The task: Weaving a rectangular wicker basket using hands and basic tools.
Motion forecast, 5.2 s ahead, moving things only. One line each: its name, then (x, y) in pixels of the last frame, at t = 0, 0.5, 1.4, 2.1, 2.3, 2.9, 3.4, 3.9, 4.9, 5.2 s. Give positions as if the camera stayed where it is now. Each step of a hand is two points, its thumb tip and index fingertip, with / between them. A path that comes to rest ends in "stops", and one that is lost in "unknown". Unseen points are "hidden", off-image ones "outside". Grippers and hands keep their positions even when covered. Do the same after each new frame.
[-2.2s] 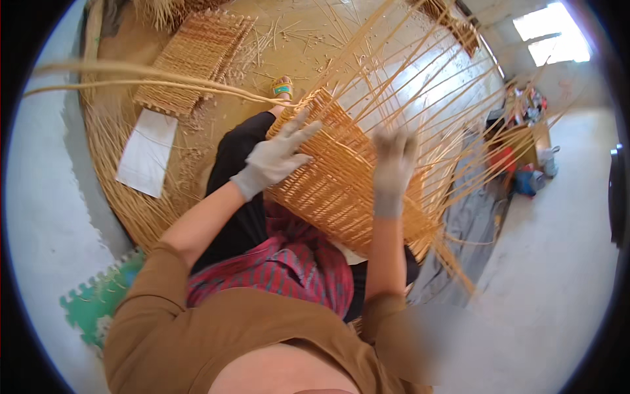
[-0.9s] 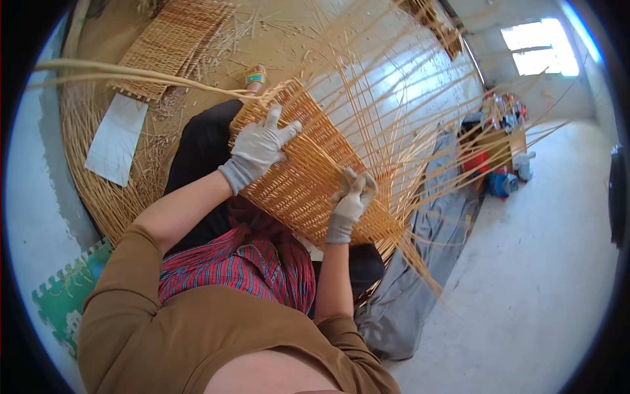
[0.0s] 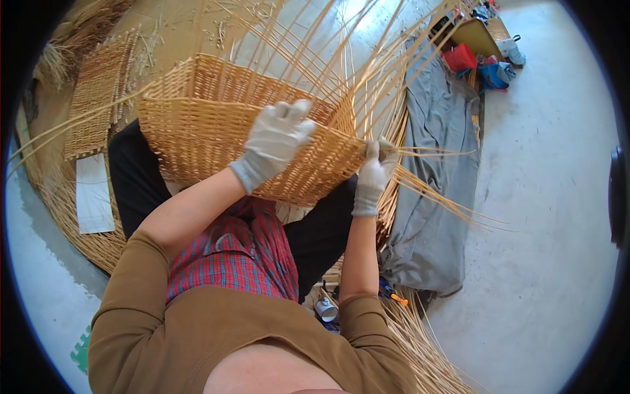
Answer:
rectangular wicker basket with loose strands: (246, 133) (236, 131) (225, 124) (239, 125) (240, 126) (245, 131) (248, 131) (251, 133) (255, 124) (247, 117)
left hand: (310, 143)/(326, 118) (304, 154)/(317, 129) (142, 71)/(160, 76) (171, 86)/(162, 93) (165, 94)/(157, 94) (218, 94)/(207, 113) (262, 125)/(276, 103) (306, 142)/(314, 115) (334, 146)/(360, 128) (343, 145)/(372, 129)
right hand: (375, 134)/(384, 125) (389, 167)/(392, 155) (172, 142)/(166, 144) (225, 78)/(241, 51) (270, 116)/(271, 109) (268, 72)/(299, 47) (332, 115)/(361, 101) (370, 143)/(385, 125) (393, 123)/(418, 112) (376, 130)/(388, 119)

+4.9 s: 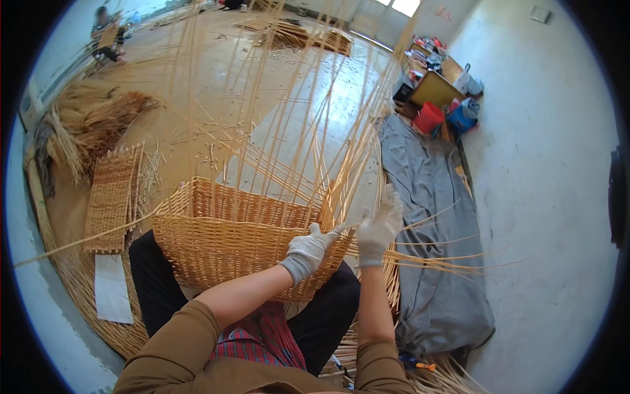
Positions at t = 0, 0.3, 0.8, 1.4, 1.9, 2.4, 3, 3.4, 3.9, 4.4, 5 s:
rectangular wicker basket with loose strands: (251, 236) (245, 231) (225, 232) (232, 224) (215, 238) (239, 236) (241, 239) (243, 243) (251, 244) (248, 238) (241, 237)
left hand: (321, 246)/(340, 225) (330, 242)/(351, 222) (163, 229)/(159, 223) (161, 210)/(168, 201) (170, 197)/(177, 195) (188, 227)/(182, 212) (199, 212)/(190, 205) (232, 238)/(238, 212) (290, 245)/(301, 219) (298, 238)/(314, 217) (307, 240)/(321, 219)
right hand: (366, 212)/(383, 195) (354, 223)/(362, 210) (179, 230)/(174, 208) (106, 193)/(114, 188) (184, 178)/(183, 163) (250, 221)/(253, 217) (248, 203)/(262, 183) (283, 206)/(299, 184) (343, 227)/(350, 217) (383, 267)/(391, 257) (362, 264)/(364, 259)

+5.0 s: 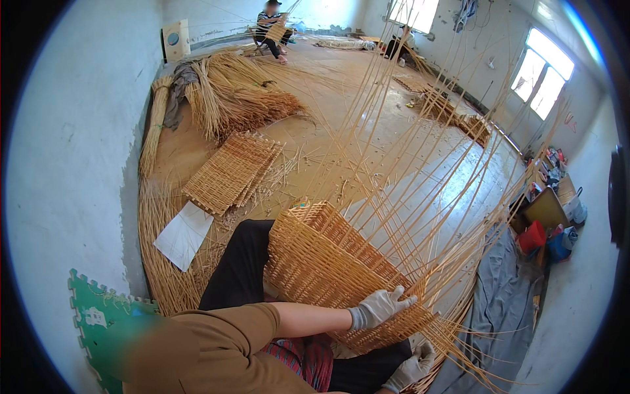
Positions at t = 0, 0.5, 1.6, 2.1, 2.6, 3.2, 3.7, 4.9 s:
rectangular wicker basket with loose strands: (340, 274) (338, 278) (386, 252) (389, 210) (410, 220) (403, 218) (403, 214) (361, 273)
left hand: (391, 305)/(414, 294) (400, 306)/(410, 291) (388, 293)/(387, 249) (379, 208)/(368, 181) (384, 218)/(376, 190) (357, 221)/(348, 196) (359, 208)/(350, 183) (300, 265)/(295, 238)
right hand: (420, 348)/(424, 344) (420, 349)/(424, 347) (396, 320)/(389, 307) (339, 330)/(343, 327) (427, 392)/(449, 386) (257, 330)/(254, 324) (252, 316)/(255, 315) (417, 254)/(447, 246)

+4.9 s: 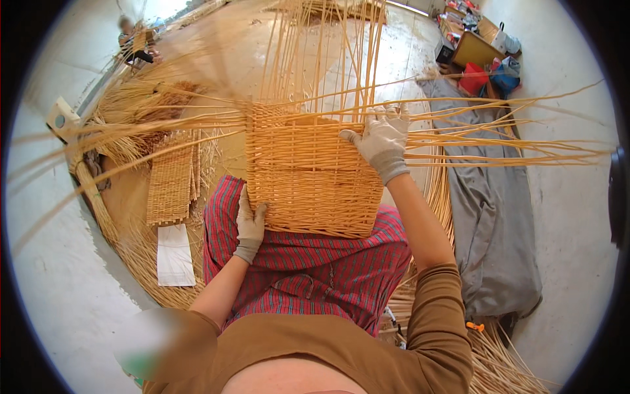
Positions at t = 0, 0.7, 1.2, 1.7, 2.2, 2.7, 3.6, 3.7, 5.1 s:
left hand: (264, 201)/(245, 182) (333, 135)/(335, 130) (349, 119)/(347, 119) (259, 193)/(237, 170) (259, 204)/(234, 182) (259, 205)/(230, 184) (261, 205)/(233, 185) (261, 205)/(233, 185) (253, 204)/(241, 195)
right hand: (348, 127)/(372, 106) (339, 144)/(365, 129) (340, 147)/(361, 128) (341, 217)/(373, 192) (337, 222)/(368, 196) (335, 222)/(370, 195) (338, 223)/(370, 195) stops

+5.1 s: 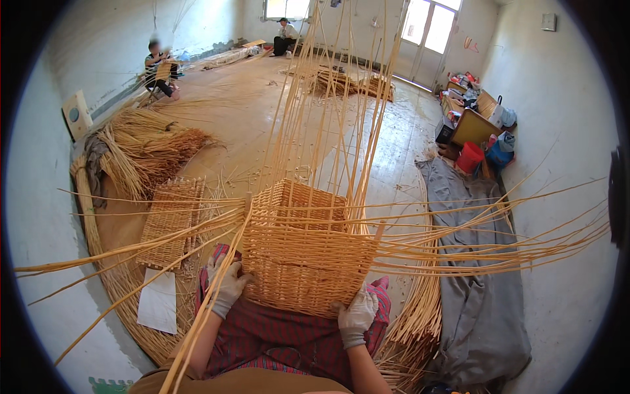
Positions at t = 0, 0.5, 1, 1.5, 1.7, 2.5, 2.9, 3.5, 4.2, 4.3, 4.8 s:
rectangular wicker basket with loose strands: (305, 250) (304, 249) (306, 259) (303, 262) (302, 260) (298, 260) (291, 242) (289, 252) (291, 251) (289, 252) (285, 257)
left hand: (251, 277)/(239, 266) (253, 277)/(238, 263) (252, 277)/(237, 253) (255, 272)/(240, 247) (248, 264)/(240, 249) (242, 220)/(241, 202) (215, 225)/(228, 216) (265, 243)/(255, 218) (278, 238)/(276, 215) (278, 237)/(275, 214) (275, 243)/(269, 226)
right hand: (334, 304)/(366, 283) (378, 242)/(387, 226) (399, 250)/(397, 236) (365, 270)/(374, 247) (365, 267)/(371, 246) (217, 314)/(228, 306) (314, 239)/(307, 257) (329, 255)/(326, 251) (285, 195)/(281, 173) (285, 190)/(290, 162) (284, 217)/(288, 196)

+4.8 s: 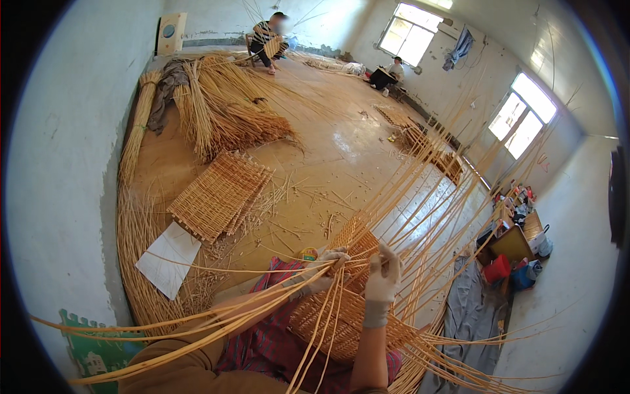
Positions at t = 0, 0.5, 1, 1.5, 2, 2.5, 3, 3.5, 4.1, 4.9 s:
rectangular wicker basket with loose strands: (345, 294) (355, 296) (370, 303) (350, 298) (353, 305) (352, 299) (358, 301) (353, 295) (353, 300) (359, 306)
left hand: (340, 277)/(345, 260) (334, 267)/(335, 257) (329, 272)/(330, 270) (318, 274)/(314, 262) (360, 287)/(356, 277) (368, 288)/(348, 288) (378, 284)/(377, 275) (392, 300)/(381, 295) (387, 329)/(397, 312) (307, 290)/(312, 263)
right hand: (366, 262)/(380, 247) (345, 289)/(355, 267) (344, 281)/(344, 282) (335, 288)/(348, 278) (355, 308)/(363, 288) (400, 286)/(419, 277) (421, 335)/(424, 331) (442, 346)/(444, 338) (431, 323)/(435, 313) (359, 230)/(377, 228)

